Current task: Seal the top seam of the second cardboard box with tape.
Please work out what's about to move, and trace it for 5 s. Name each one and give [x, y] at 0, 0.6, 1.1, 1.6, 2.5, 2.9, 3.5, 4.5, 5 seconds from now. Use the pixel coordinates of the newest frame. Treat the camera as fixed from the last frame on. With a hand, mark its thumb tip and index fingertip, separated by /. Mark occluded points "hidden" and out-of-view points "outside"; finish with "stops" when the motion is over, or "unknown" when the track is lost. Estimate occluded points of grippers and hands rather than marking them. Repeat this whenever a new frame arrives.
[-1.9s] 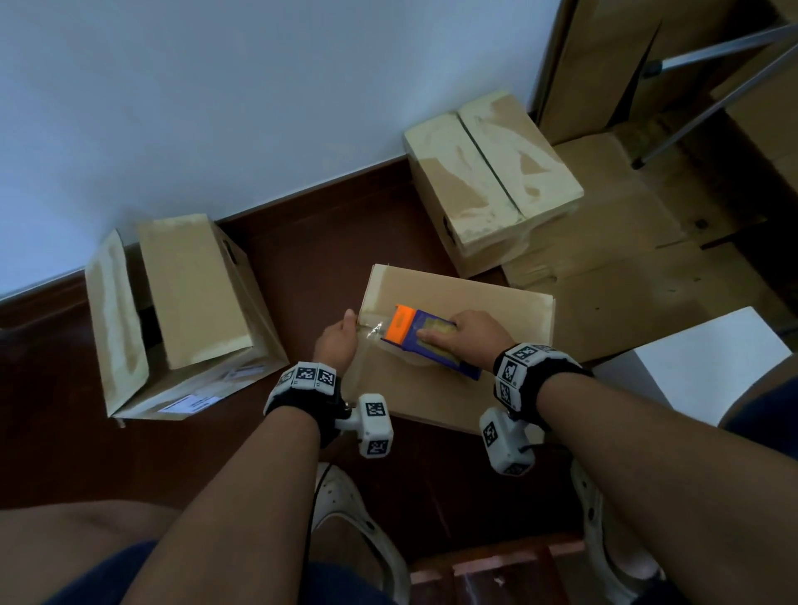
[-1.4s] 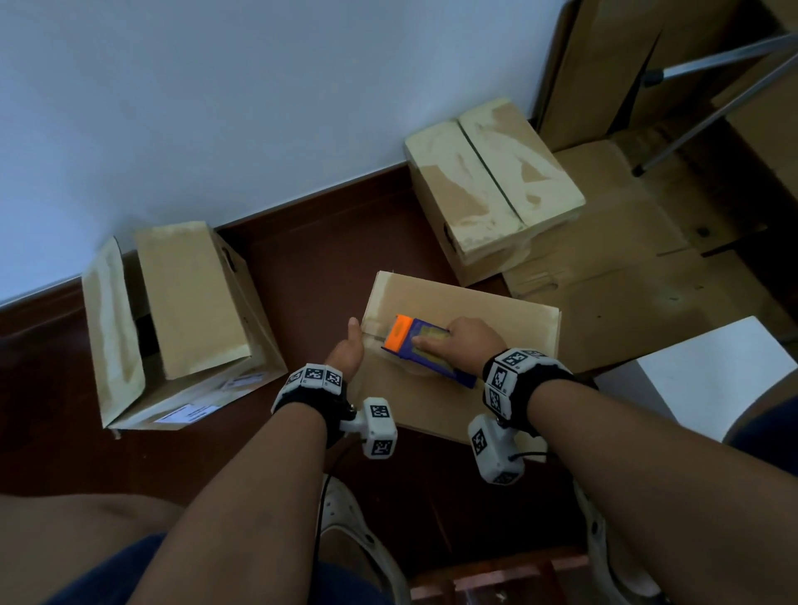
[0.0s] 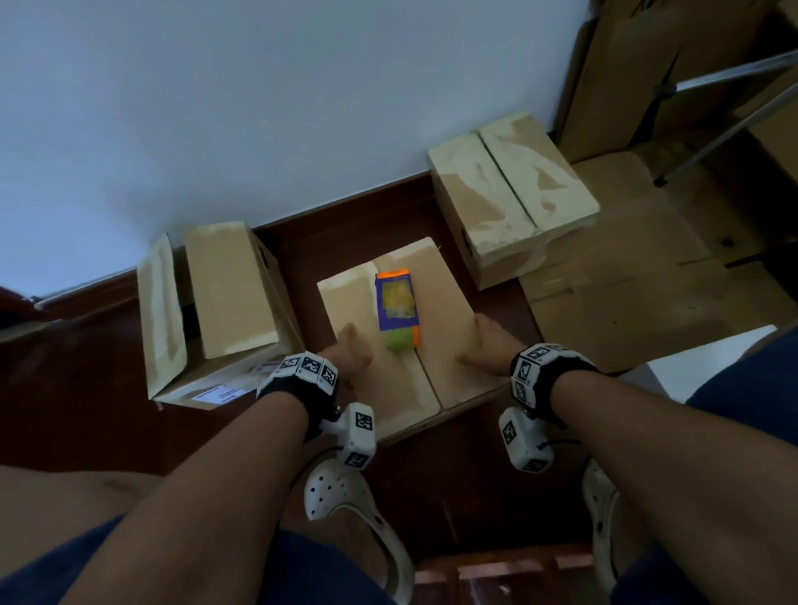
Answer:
orange and blue tape dispenser: [397, 307] [397, 307] [397, 307] [397, 307] [397, 307] [397, 307] [365, 253] [405, 335] [439, 433]
closed cardboard box with a pale strip along its seam: [405, 337] [401, 312] [405, 293] stops
left hand: [371, 358]/[350, 324] [387, 383]/[368, 321] [380, 398]/[391, 325] [392, 386]/[401, 325] [398, 381]/[417, 326] [397, 379]/[413, 321] [404, 365]/[369, 303] [398, 369]/[383, 306] [397, 373]/[381, 306]
right hand: [452, 357]/[474, 320] [444, 378]/[457, 314] [450, 376]/[444, 319] [445, 373]/[431, 329] [439, 360]/[433, 326] [447, 296]/[441, 301] [402, 256]/[393, 264] [422, 323]/[411, 340] [453, 408]/[441, 436]

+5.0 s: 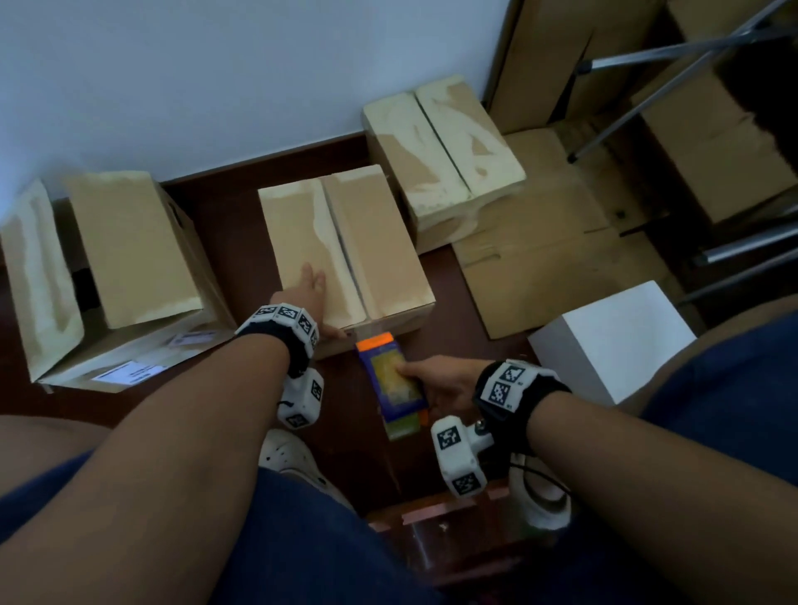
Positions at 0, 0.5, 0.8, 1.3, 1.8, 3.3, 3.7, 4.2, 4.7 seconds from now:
orange and blue tape dispenser: [391, 382] [390, 370] [380, 364] stops
left hand: [341, 335]/[321, 267] [342, 335]/[323, 265] [343, 335]/[325, 267] [350, 295]/[323, 265] [296, 232]/[286, 233] [351, 245]/[314, 204] [353, 246]/[318, 201] [355, 247]/[350, 206] [360, 257]/[357, 226]
right hand: [399, 364]/[389, 391] [390, 362]/[397, 382] [385, 357]/[395, 380] [446, 321]/[450, 327] [386, 232]/[405, 222] [360, 265]/[378, 219] [360, 270]/[370, 219] stops

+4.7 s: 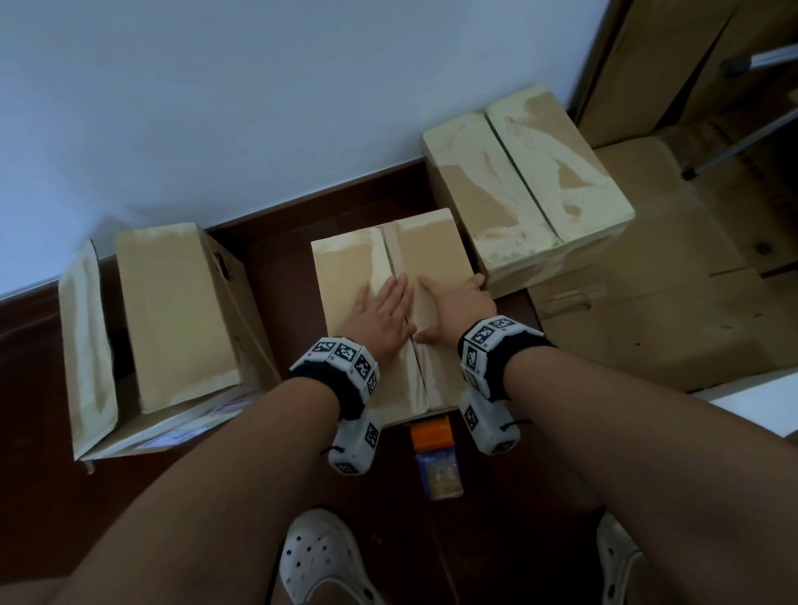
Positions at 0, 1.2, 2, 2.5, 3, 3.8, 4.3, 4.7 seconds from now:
orange and blue tape dispenser: [436, 459] [436, 459] [448, 496] [452, 473] [445, 452] [437, 460] [534, 431] [539, 332]
left hand: [415, 322]/[411, 282] [418, 431]/[425, 376] [399, 425]/[425, 379] [395, 422]/[426, 381] [389, 418]/[426, 380] [396, 418]/[430, 379] [411, 428]/[431, 381] [393, 416]/[400, 420]
right hand: [415, 334]/[425, 274] [490, 437]/[486, 444] [445, 469]/[431, 498] [437, 442]/[439, 474] [439, 433]/[459, 432] [435, 445]/[445, 432] [536, 430]/[551, 427] [519, 362]/[558, 351]

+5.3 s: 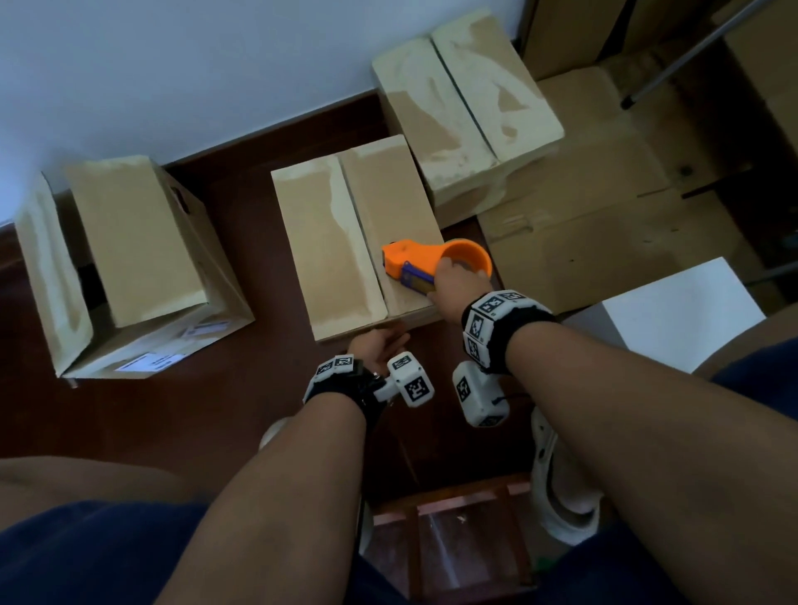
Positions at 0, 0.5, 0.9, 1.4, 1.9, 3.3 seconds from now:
orange and blue tape dispenser: [430, 264] [432, 264] [442, 262] [417, 340] [421, 348] [419, 338]
left hand: [399, 331]/[404, 328] [343, 353]/[339, 367] unknown
right hand: [435, 284]/[442, 271] [437, 285]/[443, 271] [446, 292]/[457, 279] [403, 341]/[434, 360] [405, 351]/[439, 357] [407, 346]/[452, 341]

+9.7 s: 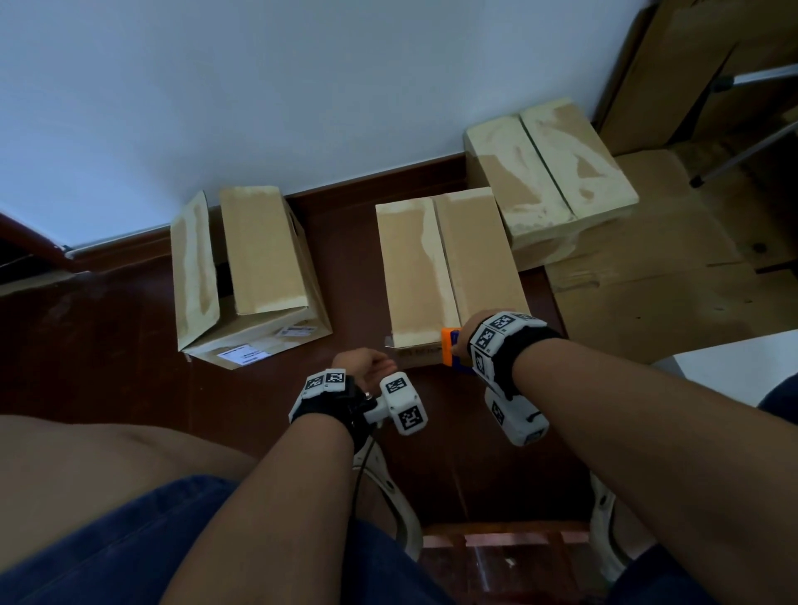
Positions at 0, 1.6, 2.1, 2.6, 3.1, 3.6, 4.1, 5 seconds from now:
orange and blue tape dispenser: [456, 347] hidden [457, 350] [458, 347] [469, 350] [471, 349] [521, 344] [574, 336]
left hand: [383, 359]/[389, 364] [389, 343]/[390, 341] [396, 347]/[394, 341] [380, 310]/[381, 311] [425, 343]/[422, 331] [421, 342]/[419, 331] [417, 340]/[418, 329] [414, 340]/[418, 330]

